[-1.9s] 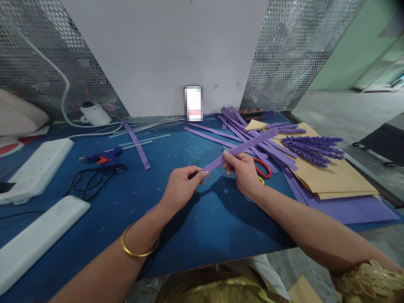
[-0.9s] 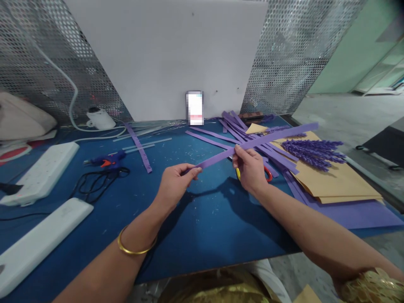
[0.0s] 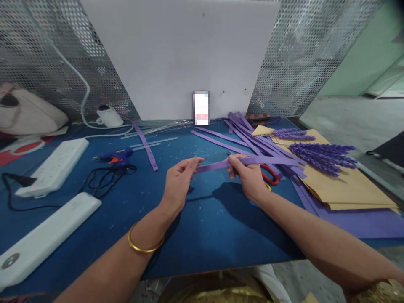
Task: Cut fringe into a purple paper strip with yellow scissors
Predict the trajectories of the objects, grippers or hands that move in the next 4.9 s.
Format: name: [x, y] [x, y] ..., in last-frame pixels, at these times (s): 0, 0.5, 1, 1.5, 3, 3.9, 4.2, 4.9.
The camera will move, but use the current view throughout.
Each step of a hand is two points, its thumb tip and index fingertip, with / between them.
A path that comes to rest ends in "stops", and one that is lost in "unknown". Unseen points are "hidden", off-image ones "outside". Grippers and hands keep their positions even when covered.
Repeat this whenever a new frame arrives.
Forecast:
purple paper strip: [246, 161] [246, 163] [245, 165] [251, 146] [208, 170] [157, 190] [154, 187] [152, 185]
left hand: [200, 160]/[204, 162] [203, 167]/[203, 176] [216, 174]/[212, 177] [209, 169]/[208, 171] [210, 167]/[214, 181] [206, 171]/[209, 166] [201, 167]/[206, 162] [204, 165]/[204, 159]
right hand: [229, 155]/[229, 166] [223, 160]/[226, 170] [219, 165]/[223, 173] [236, 150]/[239, 160] [251, 138]/[247, 146] [239, 148]/[238, 150] stops

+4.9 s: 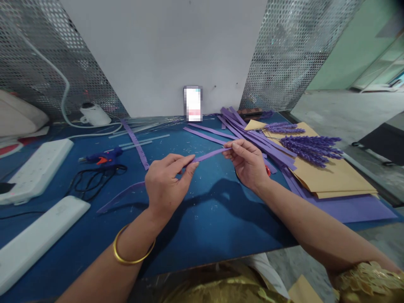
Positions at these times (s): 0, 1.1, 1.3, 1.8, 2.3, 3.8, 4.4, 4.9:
purple paper strip: [141, 184] [127, 225] [113, 242] [198, 165] [192, 174] [199, 168] stops
scissors with yellow and red handles: [268, 170] [268, 170] [268, 170] [242, 166] [225, 161] [228, 178] stops
left hand: [196, 162]/[196, 156] [212, 177]/[211, 181] [209, 172]/[207, 177] [202, 168]/[201, 169] [199, 164]/[197, 168] [203, 168]/[204, 171] stops
right hand: [233, 145]/[231, 147] [208, 166]/[210, 174] [226, 155]/[224, 157] [250, 173]/[247, 164] [237, 171]/[226, 147] [221, 194]/[222, 178] stops

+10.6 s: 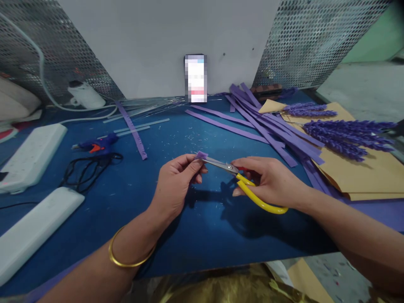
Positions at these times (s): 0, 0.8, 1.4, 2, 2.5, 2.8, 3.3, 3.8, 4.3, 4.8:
purple paper strip: [201, 157] [201, 158] [200, 162] [195, 171] [201, 156] stops
right hand: [230, 192]/[230, 173] [230, 190]/[231, 173] [231, 190]/[231, 175] [234, 194]/[233, 185] [234, 191]/[232, 179] [231, 192]/[229, 170] [237, 195]/[227, 169] [234, 192]/[227, 164] [235, 191]/[228, 171] [236, 188]/[229, 170]

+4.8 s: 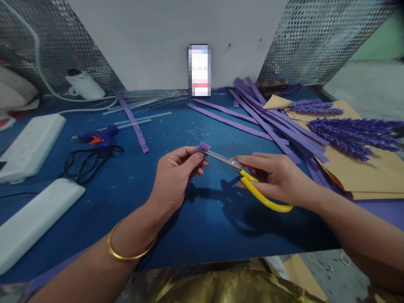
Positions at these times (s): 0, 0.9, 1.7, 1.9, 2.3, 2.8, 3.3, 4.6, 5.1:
left hand: [210, 152]/[207, 154] [204, 150]/[206, 153] [207, 151]/[205, 152] [206, 151]/[206, 153] [205, 150]/[206, 152] [203, 148]/[205, 153] [201, 149]/[205, 154] [206, 150]/[203, 151] [208, 151]/[205, 152]

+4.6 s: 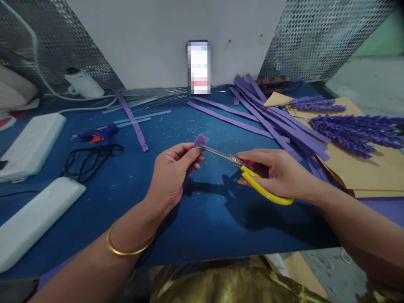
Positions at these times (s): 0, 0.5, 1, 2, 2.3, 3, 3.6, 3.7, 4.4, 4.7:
purple paper strip: [201, 141] [202, 142] [202, 143] [201, 152] [199, 156] [201, 141] [202, 142] stops
right hand: [238, 180]/[232, 163] [238, 181]/[232, 165] [239, 181]/[234, 167] [239, 180]/[235, 168] [240, 180]/[238, 173] [238, 180]/[233, 163] [238, 182]/[233, 165] stops

